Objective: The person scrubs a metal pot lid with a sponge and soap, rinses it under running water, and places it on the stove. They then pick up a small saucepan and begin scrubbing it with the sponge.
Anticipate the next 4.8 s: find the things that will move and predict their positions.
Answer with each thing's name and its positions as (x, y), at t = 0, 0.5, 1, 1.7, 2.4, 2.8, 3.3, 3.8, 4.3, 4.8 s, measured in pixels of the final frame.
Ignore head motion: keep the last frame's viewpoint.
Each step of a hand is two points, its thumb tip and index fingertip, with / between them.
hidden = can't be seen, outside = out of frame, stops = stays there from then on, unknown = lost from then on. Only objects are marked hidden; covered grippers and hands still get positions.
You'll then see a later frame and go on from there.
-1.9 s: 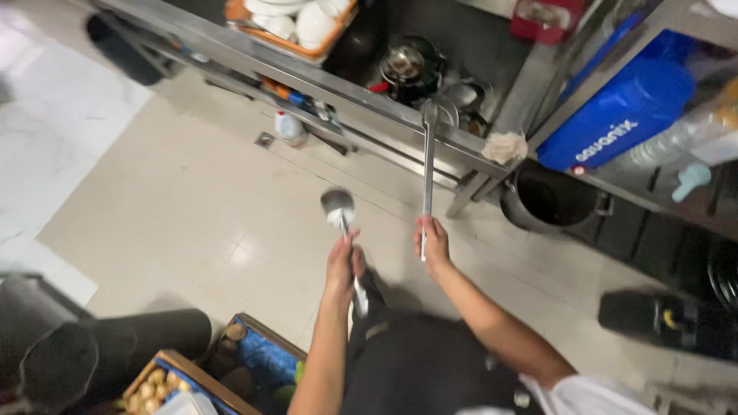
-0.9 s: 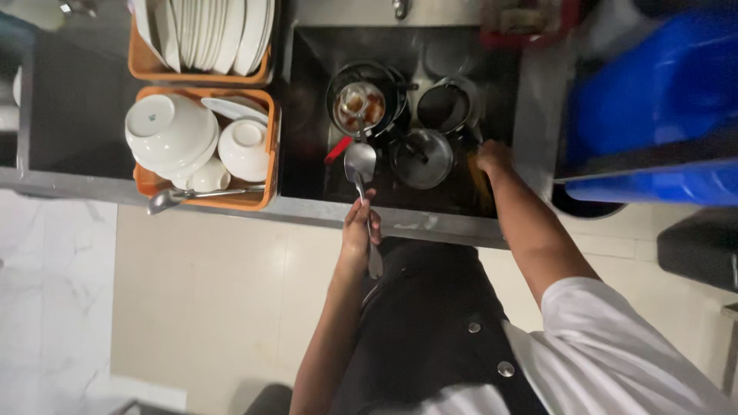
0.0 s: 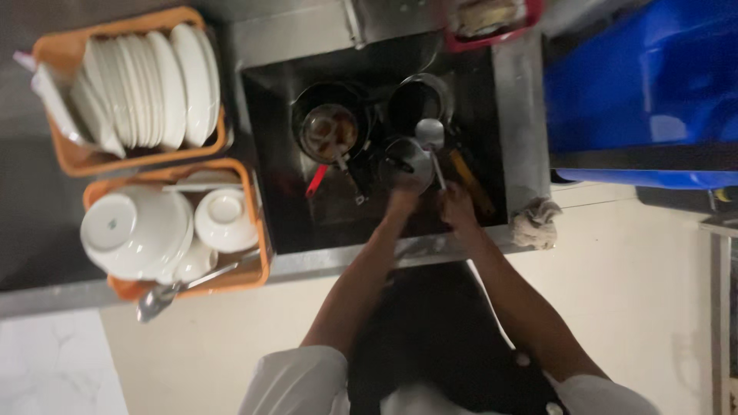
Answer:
metal serving spoon: (438, 169) (439, 129) (418, 156) stops
small steel saucepan with black handle: (329, 133) (329, 133) (329, 133) (322, 136) (344, 114) (376, 106) (367, 115) (364, 103) (376, 109) (370, 100)
small metal ladle: (336, 150) (332, 144) (348, 135) (424, 134) hidden hidden hidden hidden hidden hidden
worn yellowish sponge: (488, 15) (488, 15) (488, 15) (488, 15) (462, 22) outside (482, 9) (482, 9) (501, 10) (378, 94)
left hand: (414, 177)/(416, 171) (359, 169)/(355, 168) (369, 181)/(368, 184) (359, 178)/(355, 179) (347, 164)/(364, 160) (386, 170)/(385, 172) (382, 170)/(381, 179) (379, 171)/(377, 170) (378, 169)/(376, 175) (390, 165)/(390, 169)
right hand: (446, 187)/(439, 179) (458, 173)/(465, 157) (425, 91)/(428, 78) (422, 161)/(426, 177) (455, 46)/outside (462, 16)/outside (379, 35)/(388, 15) (350, 55)/(353, 69) (477, 31)/outside (379, 114)/(376, 77)

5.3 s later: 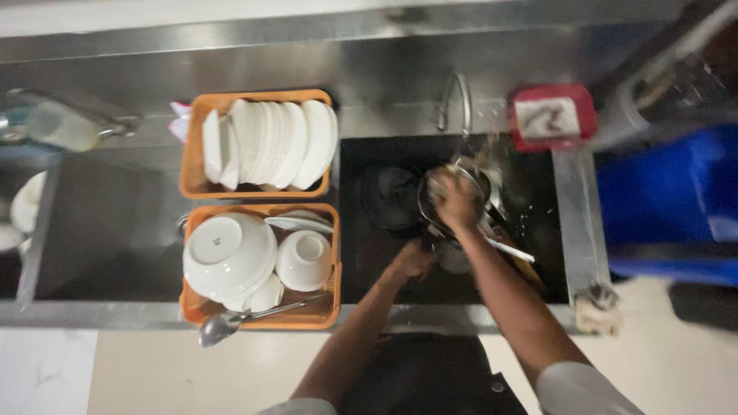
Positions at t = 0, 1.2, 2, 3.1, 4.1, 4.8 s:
small steel saucepan with black handle: (450, 198) (447, 212) (435, 187) (463, 219) (463, 189) (472, 184)
worn yellowish sponge: (444, 184) (438, 194) (430, 178) (470, 207) (453, 200) (464, 179)
left hand: (433, 255)/(432, 255) (423, 269)/(420, 266) (415, 245)/(412, 235) (423, 270)/(420, 261) (452, 237)/(446, 225) (454, 232)/(441, 216)
right hand: (437, 200)/(445, 180) (431, 197)/(433, 187) (426, 127)/(437, 110) (457, 197)/(464, 193) (446, 211)/(449, 194) (468, 161)/(467, 159)

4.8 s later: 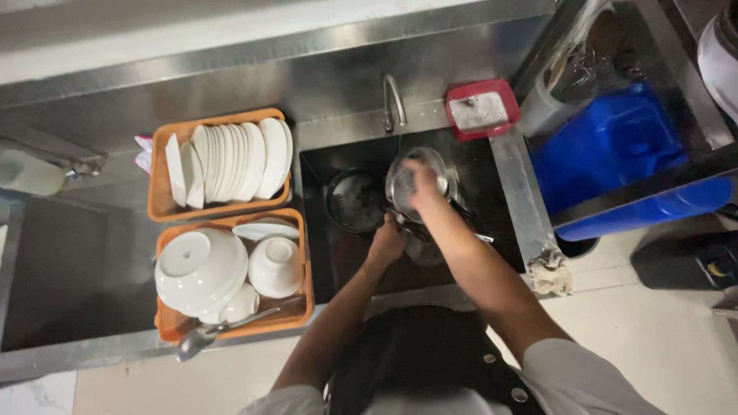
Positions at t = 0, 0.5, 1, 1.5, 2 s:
worn yellowish sponge: (409, 179) (396, 188) (400, 192) (410, 168) (389, 181)
right hand: (409, 161)/(409, 160) (401, 172)/(400, 165) (397, 200)/(392, 186) (400, 168)/(415, 155) (382, 179)/(388, 171)

